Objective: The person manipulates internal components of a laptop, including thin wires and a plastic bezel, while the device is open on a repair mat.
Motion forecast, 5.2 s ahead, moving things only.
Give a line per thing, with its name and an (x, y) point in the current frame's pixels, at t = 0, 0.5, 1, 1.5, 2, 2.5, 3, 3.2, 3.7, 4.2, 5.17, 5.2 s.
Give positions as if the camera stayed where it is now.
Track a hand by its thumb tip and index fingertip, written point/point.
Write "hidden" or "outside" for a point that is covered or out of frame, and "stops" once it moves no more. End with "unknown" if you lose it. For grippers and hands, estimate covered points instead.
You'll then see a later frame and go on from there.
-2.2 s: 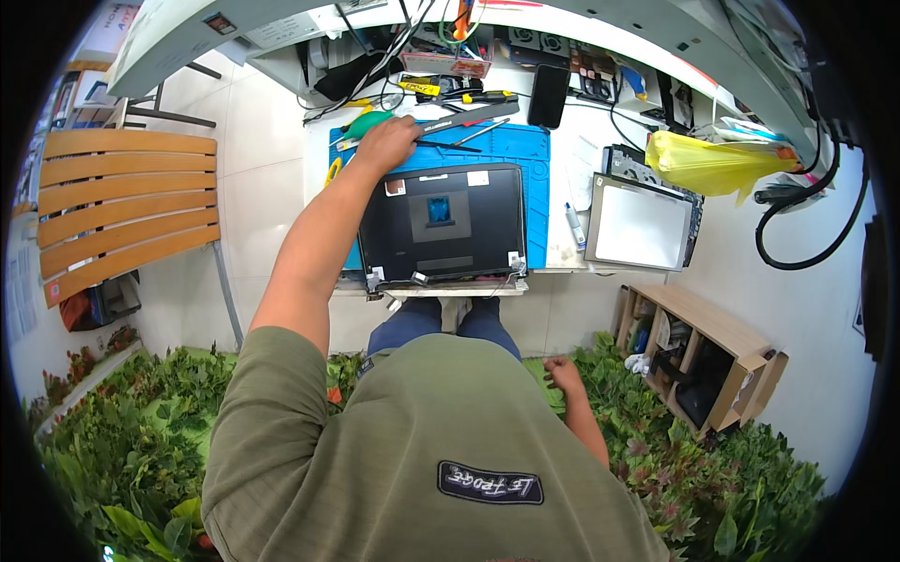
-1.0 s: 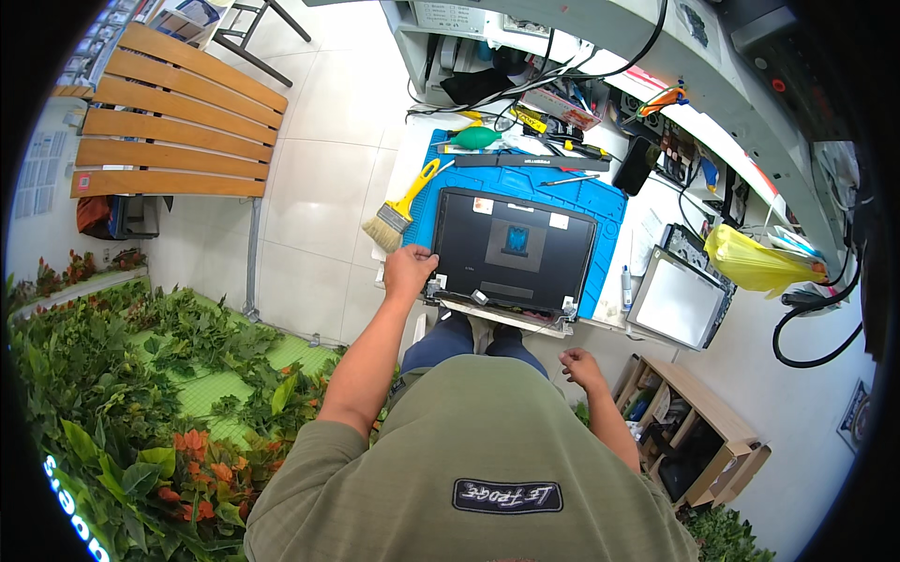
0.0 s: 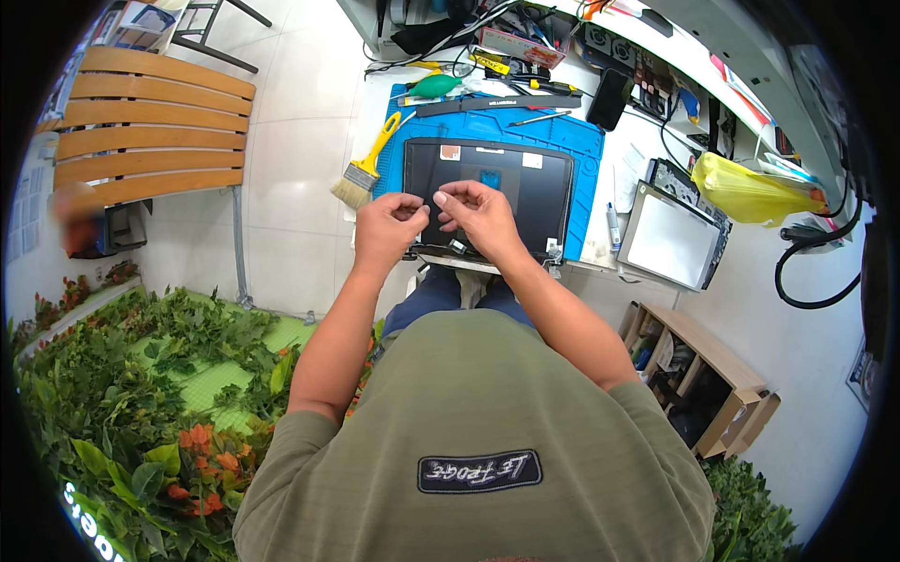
short thin black bezel strip: (433, 208) (461, 201) (455, 215) (456, 214) (457, 211) (454, 196) (453, 204) (451, 207) (444, 238) (400, 128) (433, 109) (433, 109)
left hand: (424, 208)/(419, 210) (436, 229)/(433, 215) (443, 218)/(440, 223) (438, 229)/(437, 232) (431, 248)/(433, 245) (433, 241)/(431, 239) (431, 232)/(436, 234) (432, 239)/(433, 240) (434, 247)/(435, 241) (401, 142)/(395, 136) (489, 168)/(484, 159) (501, 179)/(496, 170)
right hand: (439, 198)/(440, 193) (463, 189)/(457, 198) (454, 199)/(459, 214) (457, 197)/(462, 211) (459, 196)/(454, 205) (444, 223)/(445, 227) (447, 228)/(447, 229) (446, 228)/(446, 231) (445, 257)/(449, 258) (456, 243)/(454, 241) (579, 221)/(580, 218) (579, 216)/(580, 212)

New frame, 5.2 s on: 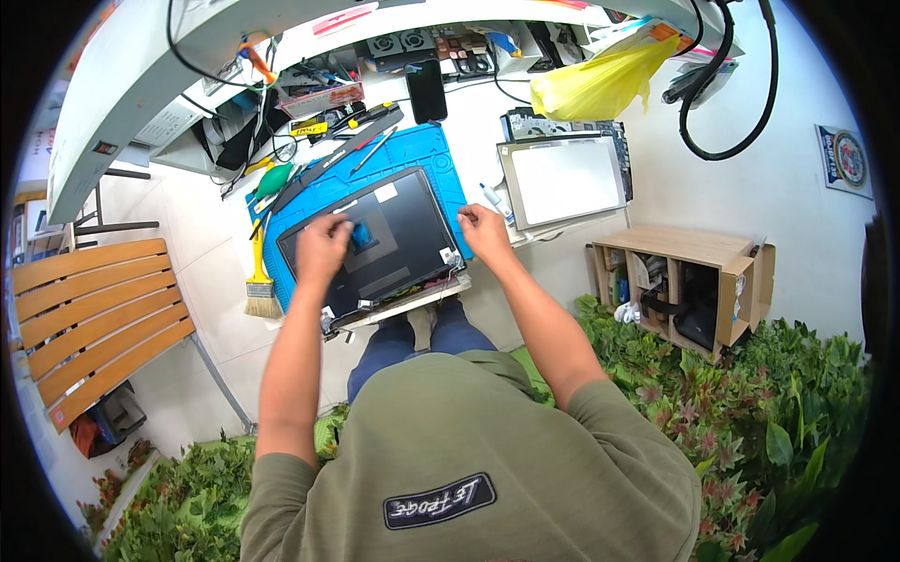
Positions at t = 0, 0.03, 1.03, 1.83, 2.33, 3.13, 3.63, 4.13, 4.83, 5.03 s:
left hand: (349, 224)/(344, 217) (364, 227)/(359, 220) (426, 203)/(422, 193) (433, 214)/(433, 206) (444, 236)/(442, 226) (451, 251)/(448, 238) (452, 254)/(452, 242) (430, 210)/(427, 199) (421, 180)/(415, 186) (420, 176)/(416, 187)
right hand: (460, 217)/(461, 213) (458, 213)/(458, 208) (424, 182)/(423, 184) (421, 180)/(428, 183) (421, 180)/(427, 184) (425, 187)/(428, 188) (441, 215)/(443, 208) stops

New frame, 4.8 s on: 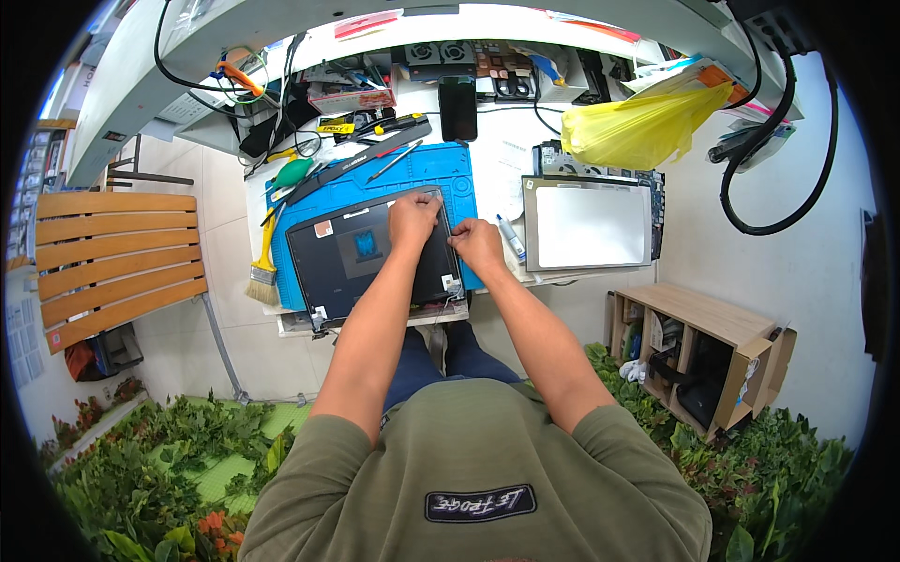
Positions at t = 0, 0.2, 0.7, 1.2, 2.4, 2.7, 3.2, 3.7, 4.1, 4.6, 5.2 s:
left hand: (439, 199)/(433, 204) (440, 195)/(434, 205) (438, 193)/(430, 202) (438, 213)/(442, 208) (445, 217)/(434, 193) (447, 219)/(434, 193) (441, 227)/(431, 201) (440, 240)/(434, 214) (418, 282)/(417, 262) (335, 328)/(331, 315) (373, 264)/(368, 248)
right hand: (450, 240)/(457, 234) (449, 240)/(455, 234) (451, 240)/(455, 236) (451, 239)/(456, 235) (452, 217)/(452, 217) (451, 217)/(453, 217) (449, 215)/(453, 218) (448, 215)/(454, 217) (450, 212)/(458, 212) (446, 214)/(451, 215) (445, 208)/(452, 205)

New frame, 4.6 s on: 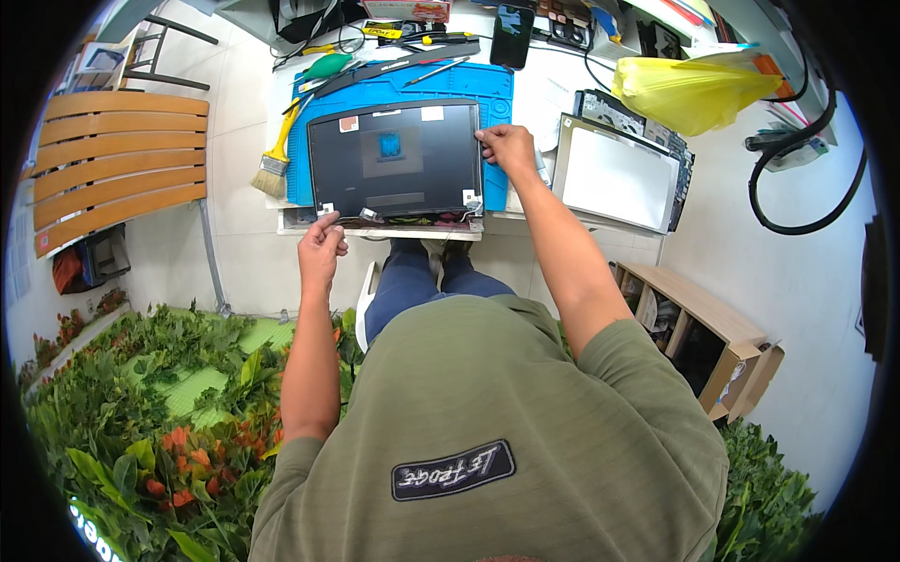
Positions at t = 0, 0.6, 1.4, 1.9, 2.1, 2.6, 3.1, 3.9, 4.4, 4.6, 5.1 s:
long thin black bezel strip: (390, 108) (390, 108) (390, 108) (390, 108) (404, 106) (440, 103) (409, 108) (398, 108) (386, 110) stops
left hand: (340, 228)/(338, 214) (396, 163)/(394, 147) (458, 111)/(460, 102) (455, 113)/(460, 100) (450, 112)/(458, 96) (427, 113)/(430, 102) (400, 116)/(405, 103) (388, 119)/(395, 105) (364, 123)/(368, 110) stops
right hand: (478, 133)/(482, 136) (478, 126)/(485, 126) (474, 110)/(477, 103) (475, 110)/(474, 101) (472, 108)/(473, 101) (451, 110)/(450, 99) (445, 111)/(446, 104) (429, 112)/(424, 105) (410, 113)/(412, 109) (406, 114)/(407, 112) (403, 110)/(405, 109)

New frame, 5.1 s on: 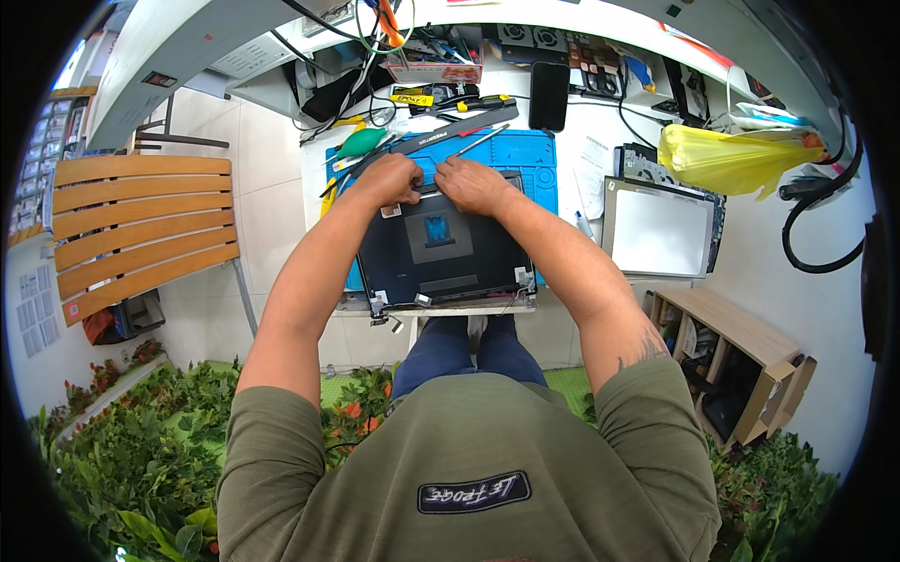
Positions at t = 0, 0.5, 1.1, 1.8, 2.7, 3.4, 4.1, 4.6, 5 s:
left hand: (412, 198)/(415, 183) (410, 199)/(415, 183) (397, 203)/(398, 188) (394, 205)/(394, 189) (373, 212)/(375, 195) (362, 217)/(358, 205) (360, 217)/(358, 206) (359, 213)/(356, 206) (349, 189)/(355, 184)
right hand: (447, 187)/(447, 184) (448, 186)/(445, 182) (421, 199)/(418, 187) (419, 195)/(415, 189) (404, 201)/(401, 197) (383, 211)/(382, 202) (378, 211)/(380, 200) (378, 212)/(379, 204) (394, 181)/(384, 176)

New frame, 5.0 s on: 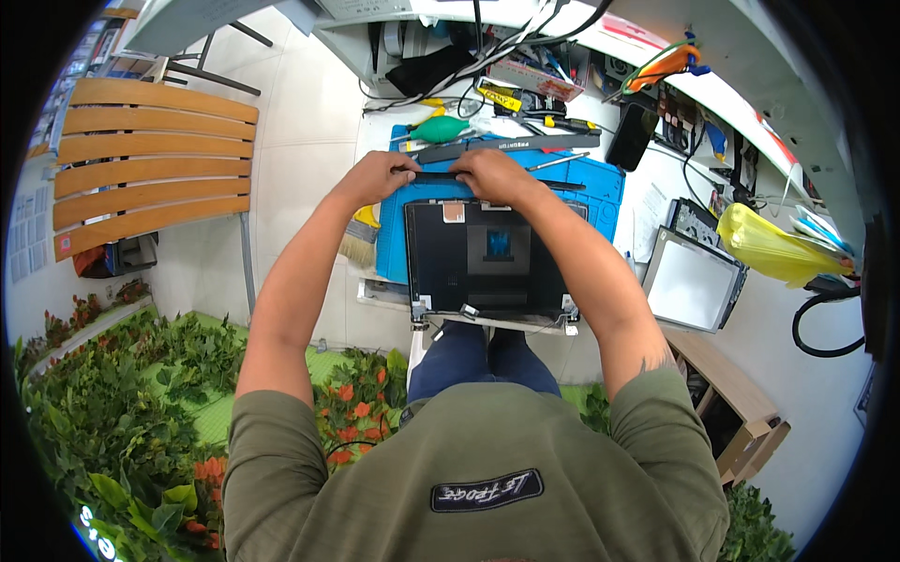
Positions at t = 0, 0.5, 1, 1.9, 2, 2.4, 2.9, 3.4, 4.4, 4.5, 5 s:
long thin black bezel strip: (492, 180) (500, 175) (520, 189) (530, 182) (528, 183) (513, 183) (521, 174) (534, 178) (542, 181) (542, 181) hidden
wide black bezel piece with logo: (510, 143) (510, 143) (510, 143) (510, 143) (510, 143) (510, 143) (510, 143) (517, 147) (531, 155) (541, 161) (563, 174)
left hand: (411, 178)/(416, 175) (419, 170)/(423, 166) (439, 170)/(445, 173) (467, 180)/(458, 173) (467, 188)/(459, 183) (443, 183)/(440, 179) (442, 174)/(440, 167) (488, 161)/(488, 142) (526, 161)/(524, 150) (532, 167)/(530, 157) (548, 189)/(545, 176)
right hand: (461, 182)/(451, 174) (472, 178)/(466, 175) (507, 189)/(499, 188) (517, 189)/(508, 176) (515, 189)/(506, 175) (558, 188)/(557, 179) (593, 185)/(593, 178) (589, 199)/(598, 187) (592, 179)/(585, 172) (599, 161)/(590, 148) (617, 163)/(613, 161)

